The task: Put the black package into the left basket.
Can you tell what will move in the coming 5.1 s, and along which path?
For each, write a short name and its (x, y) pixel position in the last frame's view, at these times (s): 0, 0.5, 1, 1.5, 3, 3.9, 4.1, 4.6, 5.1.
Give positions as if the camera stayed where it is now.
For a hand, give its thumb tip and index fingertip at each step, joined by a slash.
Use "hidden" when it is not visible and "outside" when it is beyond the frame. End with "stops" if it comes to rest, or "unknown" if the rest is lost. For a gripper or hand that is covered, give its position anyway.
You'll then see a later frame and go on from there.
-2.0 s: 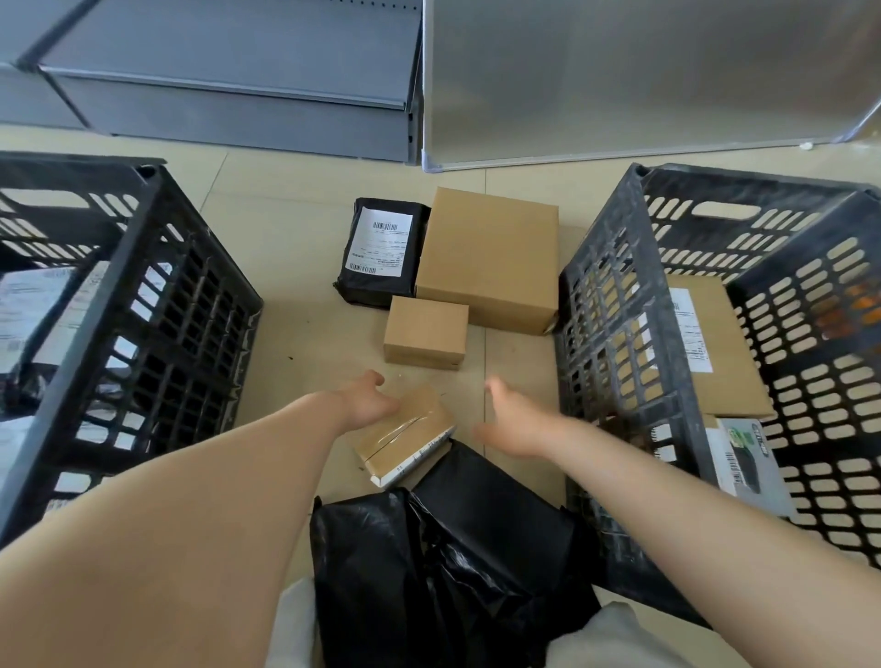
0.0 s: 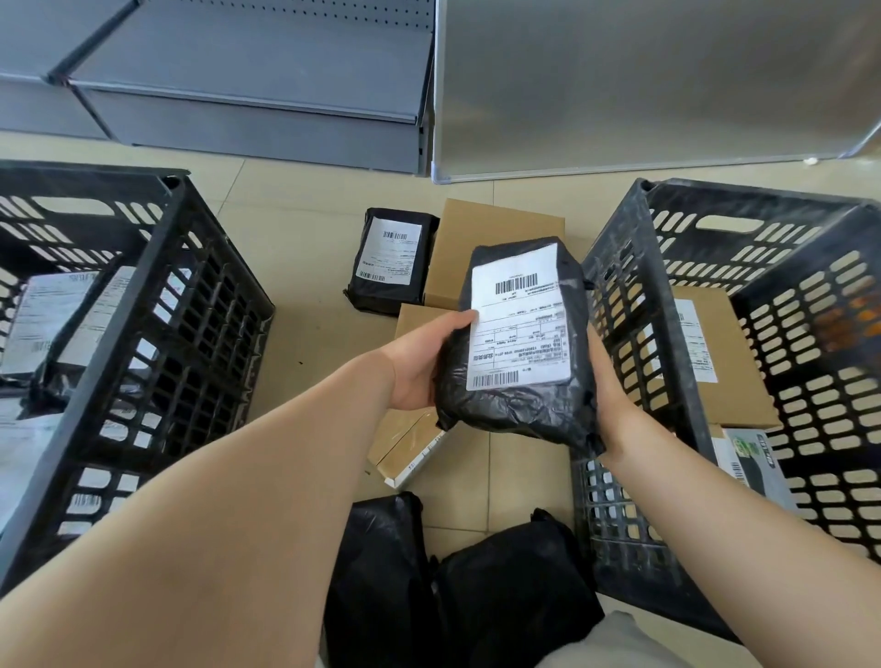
black plastic package with white label: (520, 342) (492, 319) (473, 308) (466, 355) outside (12, 314) (22, 319) (34, 312) (44, 301)
left hand: (479, 319)/(496, 344) (449, 311)/(459, 320) (448, 329)/(450, 333) (408, 325)/(415, 339) outside outside outside (16, 346)/outside (35, 248)/outside
right hand: (573, 328)/(532, 330) (577, 314)/(535, 331) (518, 342)/(526, 322) (520, 329)/(515, 319) (45, 344)/(139, 317) (66, 378)/(134, 317) (66, 380)/(133, 319) (63, 381)/(137, 319) (136, 343)/(202, 304)

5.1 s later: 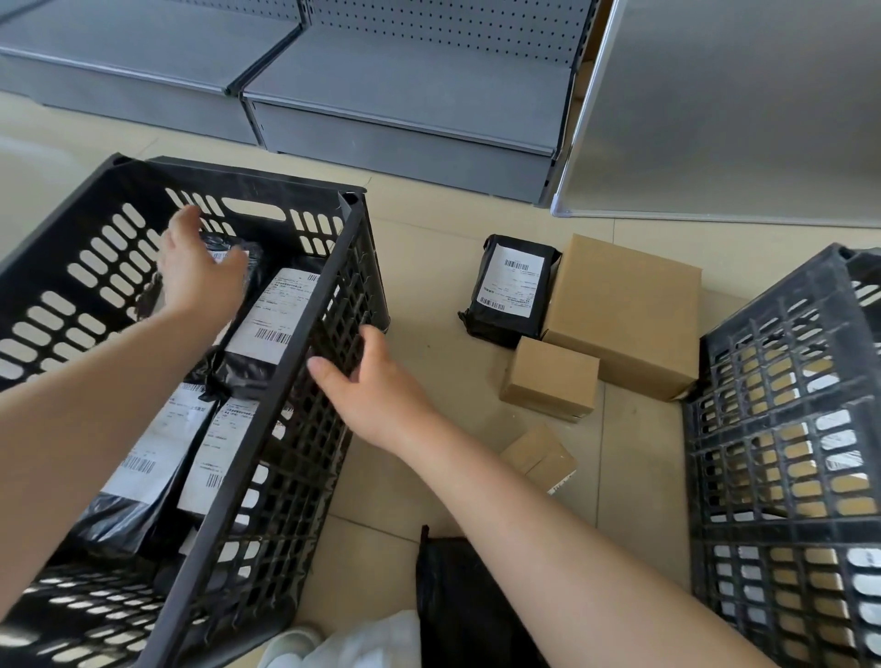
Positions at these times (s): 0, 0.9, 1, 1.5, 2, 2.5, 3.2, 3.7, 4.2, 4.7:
black rectangular package with white label: (511, 288) (511, 288) (511, 288) (503, 299) (487, 376) (448, 458) (444, 453) (462, 394) (477, 376) (490, 382)
large cardboard box: (626, 313) (626, 313) (626, 313) (629, 310) (622, 334) (607, 415) (607, 442) stops
left hand: (238, 249)/(199, 201) (494, 366)/(502, 323) (498, 362)/(510, 320) (502, 365)/(519, 322) (480, 432)/(502, 402) (452, 471)/(451, 431) (416, 453)/(405, 449) (417, 380)/(421, 378) (451, 342)/(473, 336) (472, 349)/(462, 291)
right hand: (321, 352)/(368, 319) (594, 384)/(616, 349) (601, 381)/(621, 345) (610, 388)/(624, 348) (608, 409)/(614, 375) (593, 459)/(587, 449) (568, 458)/(570, 437) (540, 417)/(541, 379) (522, 388)/(539, 337) (514, 401)/(532, 378)

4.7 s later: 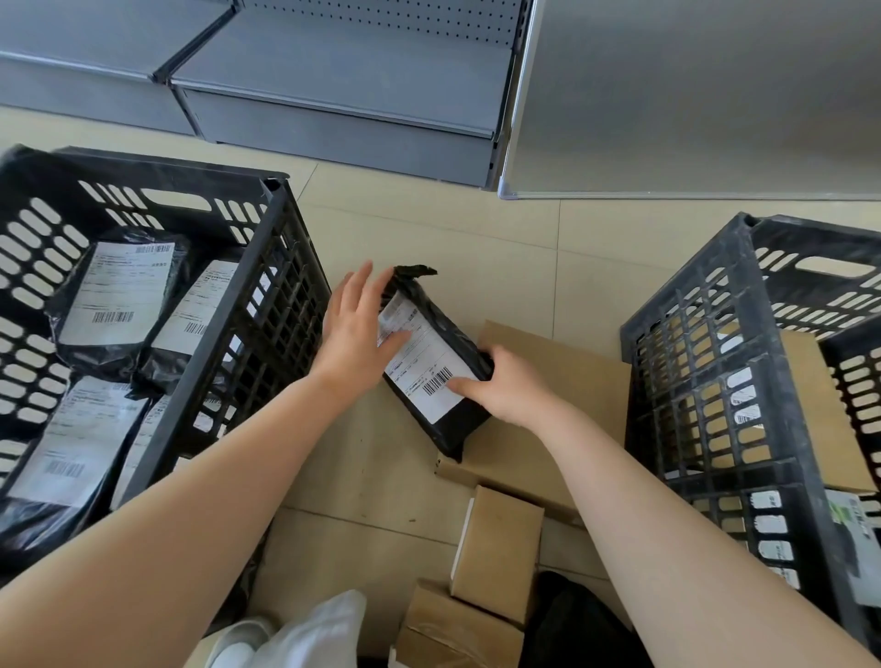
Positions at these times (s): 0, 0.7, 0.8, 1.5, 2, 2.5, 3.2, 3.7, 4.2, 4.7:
black rectangular package with white label: (429, 364) (425, 300) (407, 279) (86, 215) (82, 410) (87, 431) (58, 485) (99, 506) (102, 504) (108, 491)
left hand: (403, 331)/(390, 273) (389, 315)/(382, 302) (370, 292)/(366, 278) (21, 262)/(36, 246) (12, 439)/(32, 413) (59, 477)/(95, 424) (71, 512)/(101, 429) (129, 518)/(110, 466) (132, 504)/(111, 444) (222, 274)/(191, 226)
right hand: (447, 379)/(468, 356) (421, 317)/(419, 333) (418, 296)/(409, 316) (194, 330)/(262, 300) (190, 357)/(223, 348) (188, 361)/(224, 346) (187, 360)/(216, 352) (186, 359)/(224, 338) (186, 353)/(240, 323) (392, 337)/(425, 330)

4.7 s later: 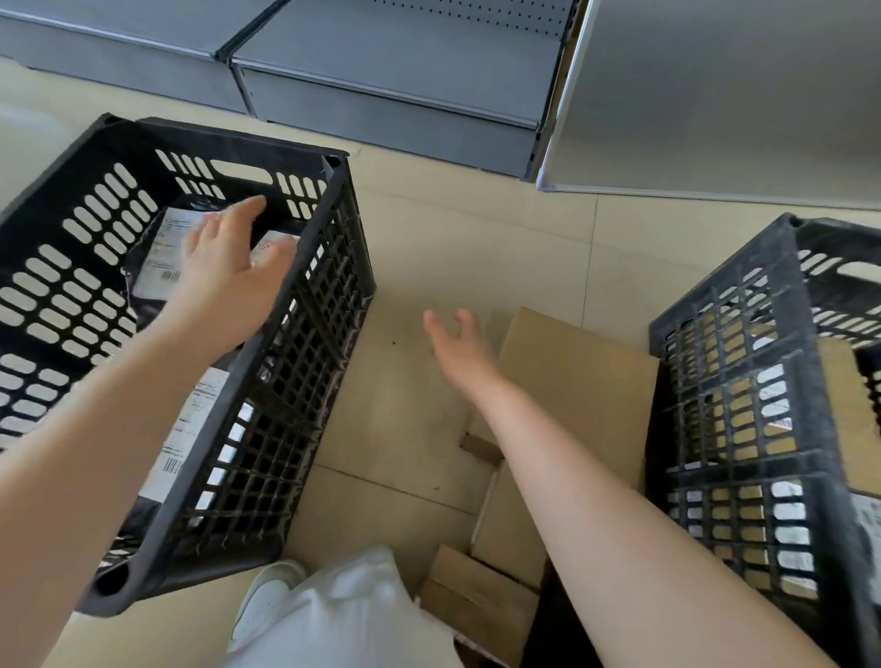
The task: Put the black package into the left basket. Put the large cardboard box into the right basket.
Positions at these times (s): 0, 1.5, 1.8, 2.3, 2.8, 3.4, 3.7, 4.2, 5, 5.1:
large cardboard box: (575, 393) (562, 376) (553, 368) (546, 361) (543, 359) (526, 385) (517, 403) (511, 404) (627, 238) (686, 207)
left hand: (297, 237)/(270, 192) (489, 382)/(478, 362) (445, 335)/(462, 333) (417, 337)/(438, 340) (416, 341)/(447, 345) (418, 345)/(440, 350) (444, 374)/(439, 379) (449, 389)/(436, 401) (542, 252)/(521, 233) (580, 223)/(555, 207)
right hand: (436, 310)/(464, 308) (660, 409)/(650, 412) (681, 377)/(639, 394) (676, 362)/(645, 368) (662, 365)/(640, 359) (630, 382)/(610, 383) (601, 405)/(594, 406) (577, 426)/(589, 429) (731, 293)/(722, 273) (790, 266)/(774, 248)

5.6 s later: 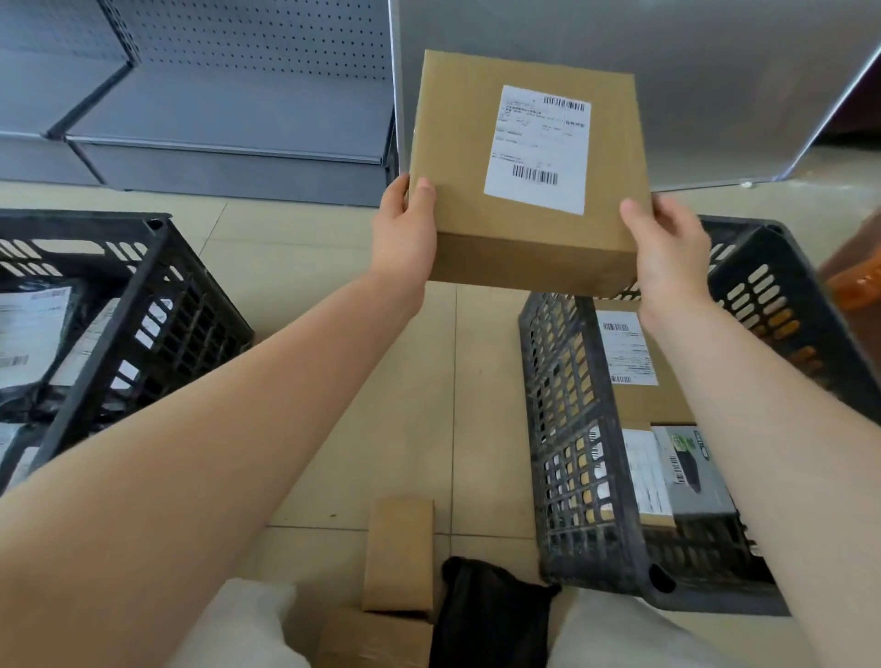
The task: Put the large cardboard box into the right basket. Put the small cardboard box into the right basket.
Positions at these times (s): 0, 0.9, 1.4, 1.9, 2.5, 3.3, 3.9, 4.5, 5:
large cardboard box: (530, 165) (754, 302) (683, 328) (666, 338) (657, 344) stops
left hand: (428, 183)/(418, 176) (625, 296)/(606, 282) (560, 294)/(552, 292) (559, 308)/(550, 312) (549, 313)/(540, 319) (510, 300)/(500, 306) (395, 341)/(392, 335) (358, 470)/(355, 455) (352, 477)/(354, 464)
right hand: (637, 194)/(637, 194) outside (783, 332)/(786, 336) (747, 352)/(755, 350) (713, 376)/(734, 362) (694, 280)/(694, 280) (454, 269)/(474, 254) (373, 479)/(424, 454) (372, 503)/(415, 475)

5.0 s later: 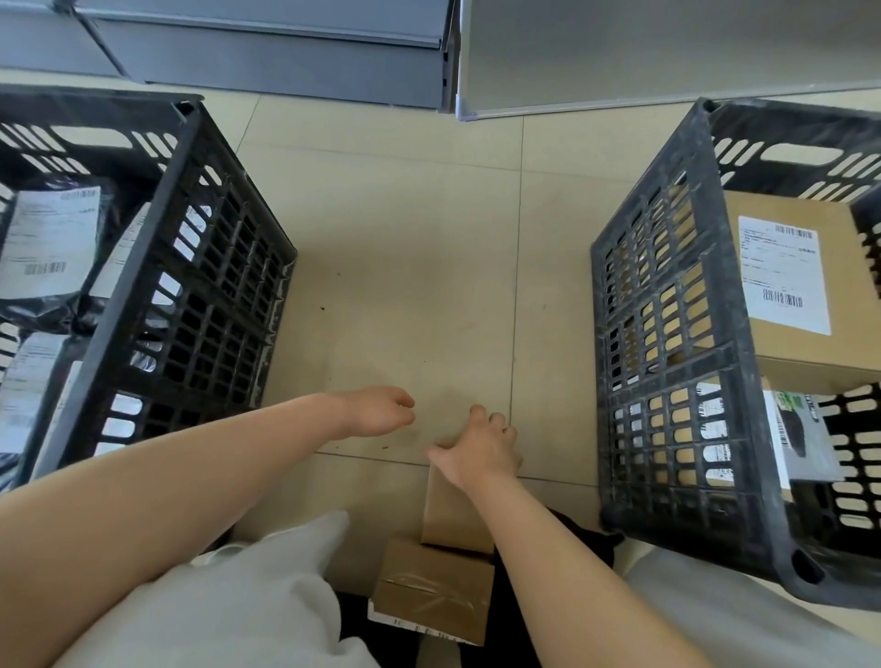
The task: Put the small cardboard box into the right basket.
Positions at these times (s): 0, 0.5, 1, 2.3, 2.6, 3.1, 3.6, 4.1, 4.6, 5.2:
small cardboard box: (456, 507) (445, 424) (447, 402) (451, 365) (483, 322) (730, 234) outside outside (849, 433) (820, 434)
left hand: (409, 413)/(409, 399) (413, 400)/(412, 402) (431, 381)/(431, 390) (436, 329)/(411, 326) (444, 271)/(434, 287) (576, 215)/(581, 243) (599, 302)/(580, 312) (603, 318)/(589, 330) (593, 328)/(580, 334) (574, 330)/(555, 331)
right hand: (430, 441)/(473, 415) (473, 371)/(482, 378) (491, 364)/(492, 372) (469, 359)/(474, 354) (507, 303)/(501, 305) (771, 212)/(717, 213) outside outside outside/(857, 401) (825, 442)/(806, 416)

